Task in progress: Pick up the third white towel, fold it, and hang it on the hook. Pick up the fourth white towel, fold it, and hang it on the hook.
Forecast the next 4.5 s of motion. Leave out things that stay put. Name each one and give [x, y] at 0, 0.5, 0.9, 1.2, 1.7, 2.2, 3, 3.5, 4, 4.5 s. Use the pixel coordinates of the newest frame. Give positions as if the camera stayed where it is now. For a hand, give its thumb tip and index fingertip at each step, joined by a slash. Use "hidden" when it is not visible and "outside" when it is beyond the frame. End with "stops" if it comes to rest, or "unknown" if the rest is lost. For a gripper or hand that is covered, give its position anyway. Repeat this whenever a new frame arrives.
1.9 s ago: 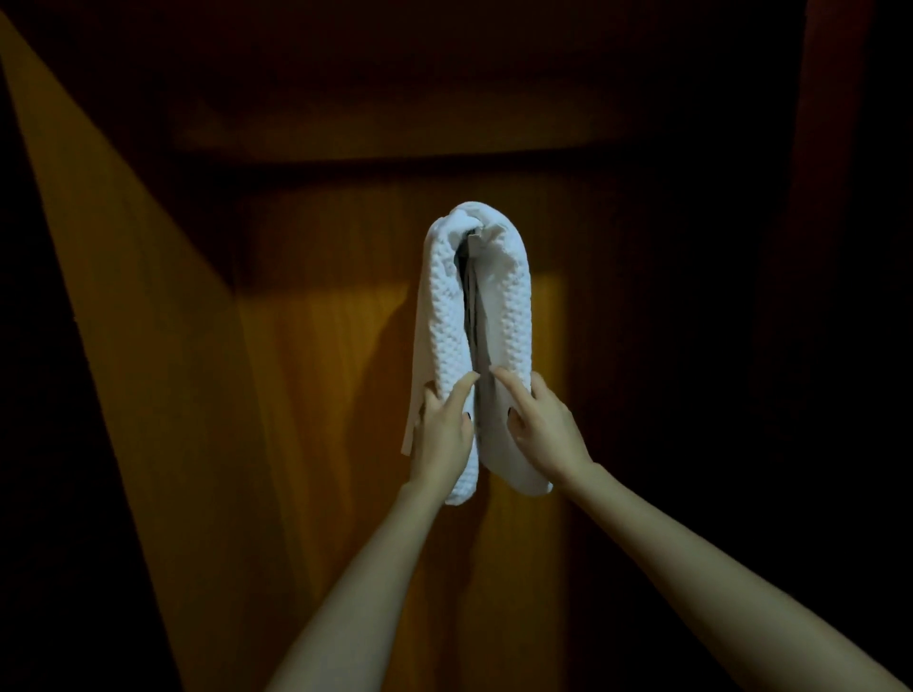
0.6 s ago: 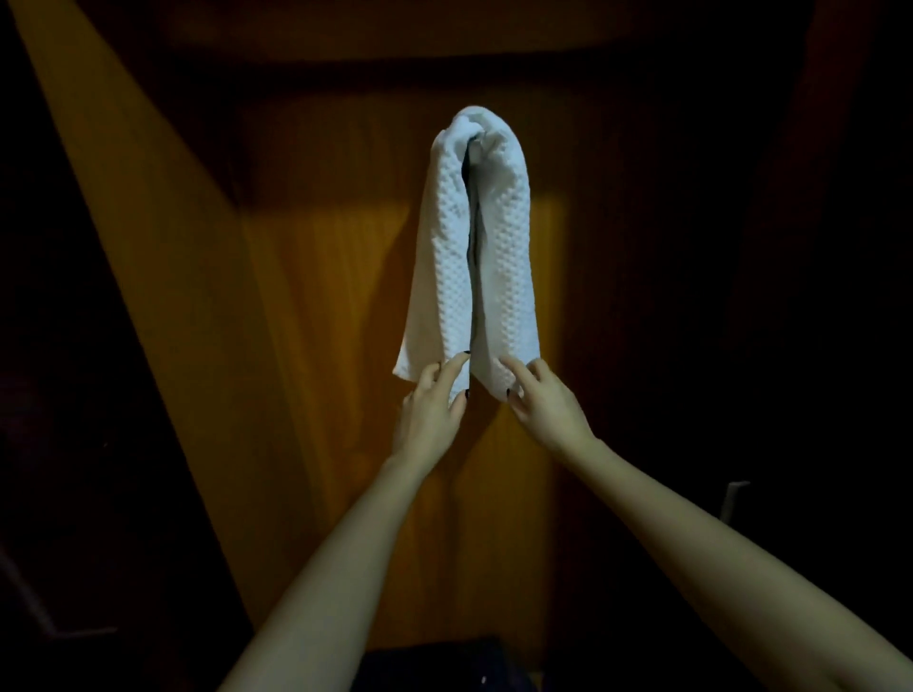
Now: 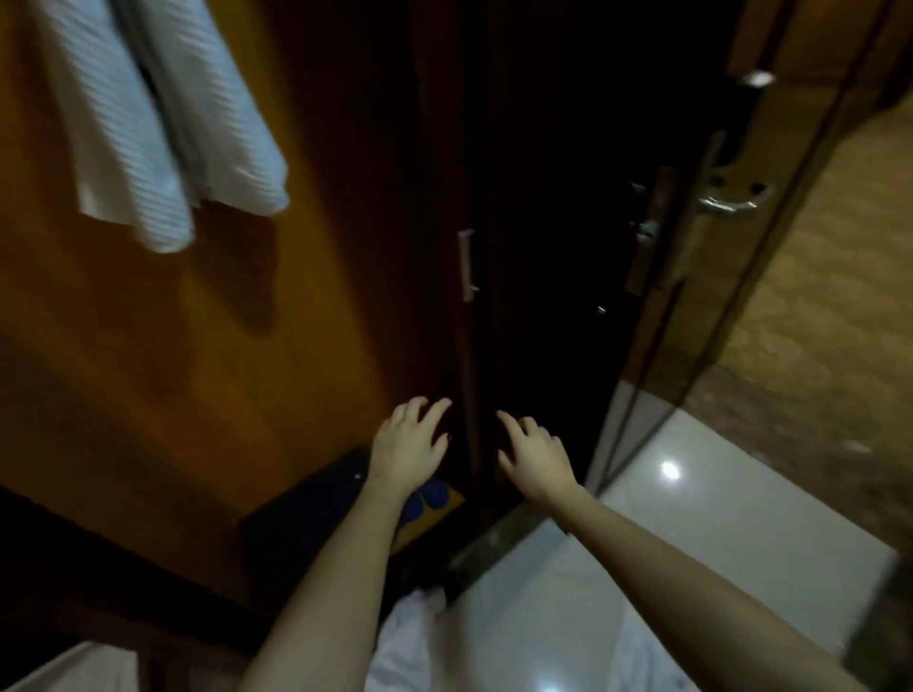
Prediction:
small white towel with blue flower logo: hidden [652, 656] [652, 656] [652, 656] [640, 662] [683, 655] [833, 421] [656, 356] [497, 386] [362, 417]
left hand: [447, 429]/[445, 395] [677, 569]/[686, 538] [731, 648]/[734, 625] [691, 652]/[694, 636] [659, 629]/[666, 623] [698, 608]/[705, 610] [764, 368]/[786, 366] [586, 293]/[590, 288] [454, 350]/[460, 333] [316, 333]/[318, 315]
right hand: [497, 448]/[502, 407] [767, 654]/[782, 623] outside outside [682, 657]/[693, 641] [727, 641]/[725, 644] outside [764, 298]/[750, 281] [522, 342]/[517, 333] [360, 344]/[339, 318]

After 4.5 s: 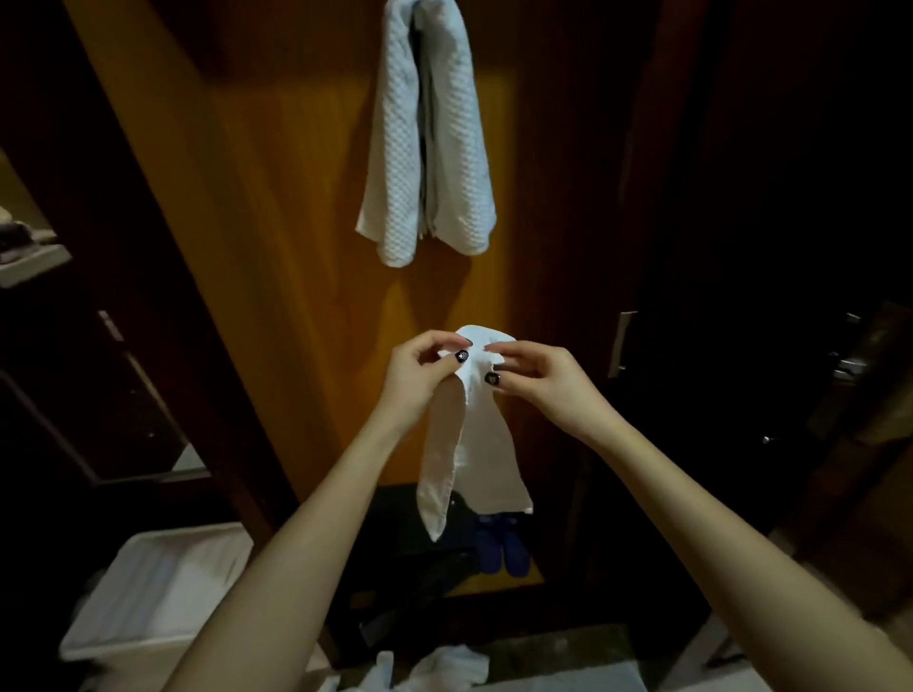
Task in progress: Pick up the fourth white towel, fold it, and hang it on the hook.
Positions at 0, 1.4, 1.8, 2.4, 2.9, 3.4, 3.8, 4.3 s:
small white towel with blue flower logo: [472, 435] [442, 360] [421, 349] [437, 372] [465, 392] [437, 382] [439, 400] [430, 359]
left hand: [464, 355]/[470, 342] [367, 296]/[362, 288] [371, 267]/[364, 261] [387, 289]/[405, 283] [424, 319]/[442, 309] [429, 299]/[419, 272] [430, 294]/[433, 284] [408, 271]/[392, 252]
right hand: [493, 375]/[485, 350] [442, 268]/[471, 276] [462, 255]/[478, 260] [480, 277]/[461, 261] [492, 300]/[483, 284] [459, 327]/[439, 304] [439, 298]/[443, 298] [443, 280]/[449, 243]

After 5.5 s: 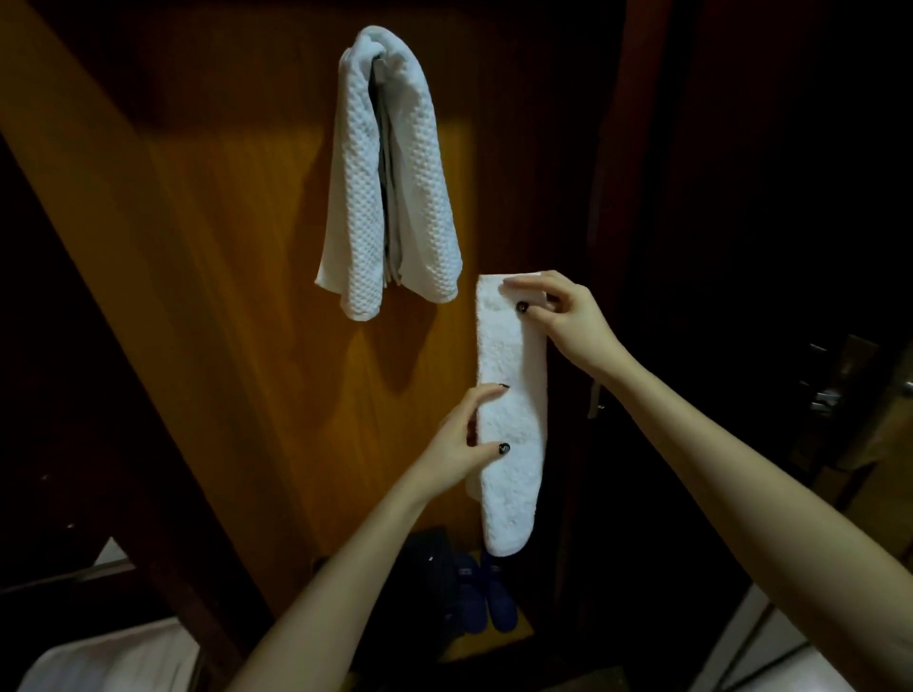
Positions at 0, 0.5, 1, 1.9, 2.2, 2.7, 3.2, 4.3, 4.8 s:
small white towel with blue flower logo: [512, 407] [529, 381] [534, 315] [553, 314] [565, 321] [573, 339] [535, 362] [487, 337] [424, 165]
left hand: [513, 440]/[513, 387] [498, 433]/[481, 403] [492, 407]/[477, 380] [532, 415]/[505, 411] [543, 408]/[522, 413] [546, 441]/[539, 459] [465, 429]/[465, 418] [381, 360]/[413, 348] [306, 181]/[314, 155]
right hand: [528, 308]/[505, 284] [563, 295]/[546, 285] [582, 223]/[568, 216] [577, 221]/[582, 172] [584, 228]/[581, 180] [586, 254]/[582, 211] [597, 289]/[593, 250] [586, 283]/[572, 279] [550, 129]/[525, 120]

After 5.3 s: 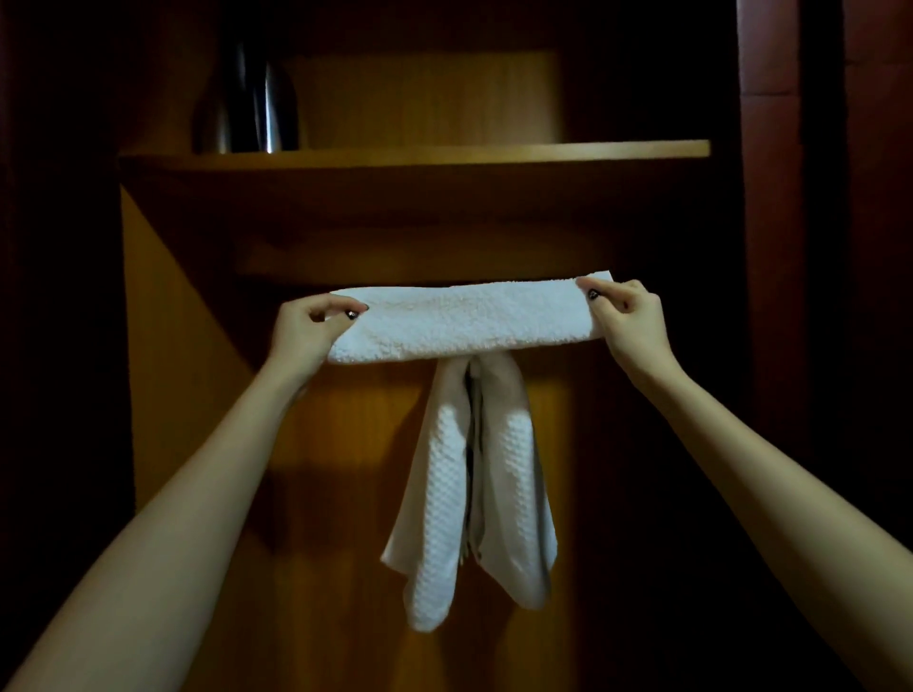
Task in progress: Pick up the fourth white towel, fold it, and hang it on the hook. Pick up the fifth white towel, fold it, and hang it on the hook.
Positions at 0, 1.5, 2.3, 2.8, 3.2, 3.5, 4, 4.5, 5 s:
small white towel with blue flower logo: [468, 318] [465, 332] [448, 347] stops
left hand: [352, 315]/[366, 308] [408, 379]/[409, 373] [400, 390]/[396, 374] [409, 606]/[410, 556] outside unknown
right hand: [601, 294]/[581, 278] [528, 362]/[519, 372] [550, 372]/[549, 353] [605, 621]/[595, 556] outside unknown

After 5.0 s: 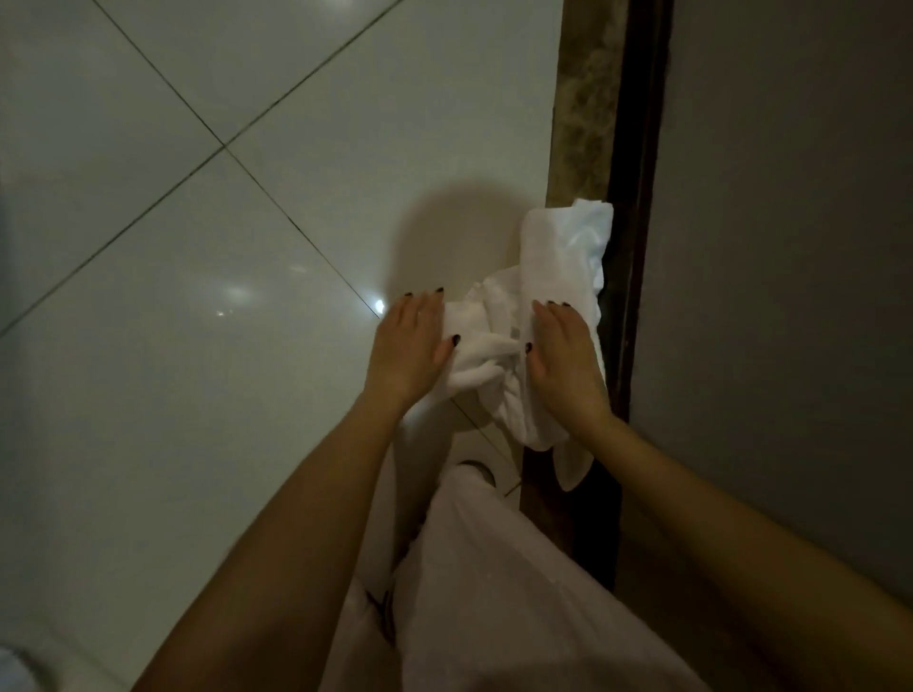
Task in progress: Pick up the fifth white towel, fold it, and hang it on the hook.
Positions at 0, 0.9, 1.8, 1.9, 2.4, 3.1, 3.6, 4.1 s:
long white hand towel: [474, 350] [394, 427] hidden hidden hidden hidden hidden hidden
left hand: [453, 333]/[433, 292] [317, 559]/[358, 499] unknown
right hand: [534, 345]/[540, 306] [505, 388]/[440, 277] unknown

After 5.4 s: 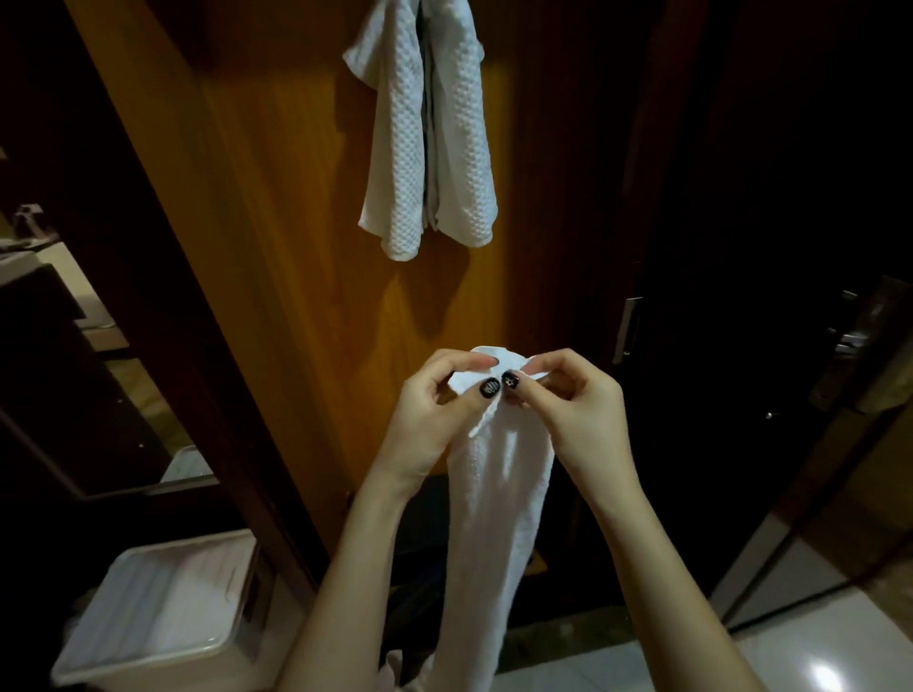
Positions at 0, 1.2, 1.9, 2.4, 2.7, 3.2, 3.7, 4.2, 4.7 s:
long white hand towel: [492, 514] [527, 544] [453, 505] [453, 486] [485, 499] [508, 515] [509, 525] [527, 530] [507, 525]
left hand: [498, 378]/[498, 362] [493, 414]/[491, 408] [432, 351]/[433, 351] [387, 336]/[386, 330] [384, 333]/[383, 326] [419, 350]/[417, 351] [478, 375]/[474, 371] [503, 366]/[501, 360] [485, 360]/[491, 356]
right hand: [511, 376]/[521, 378] [527, 380]/[533, 392] [490, 422]/[502, 417] [538, 418]/[559, 429] [575, 364]/[586, 373] [606, 357]/[608, 350] [576, 403]/[556, 400] [524, 381]/[523, 380] [502, 372]/[507, 371]

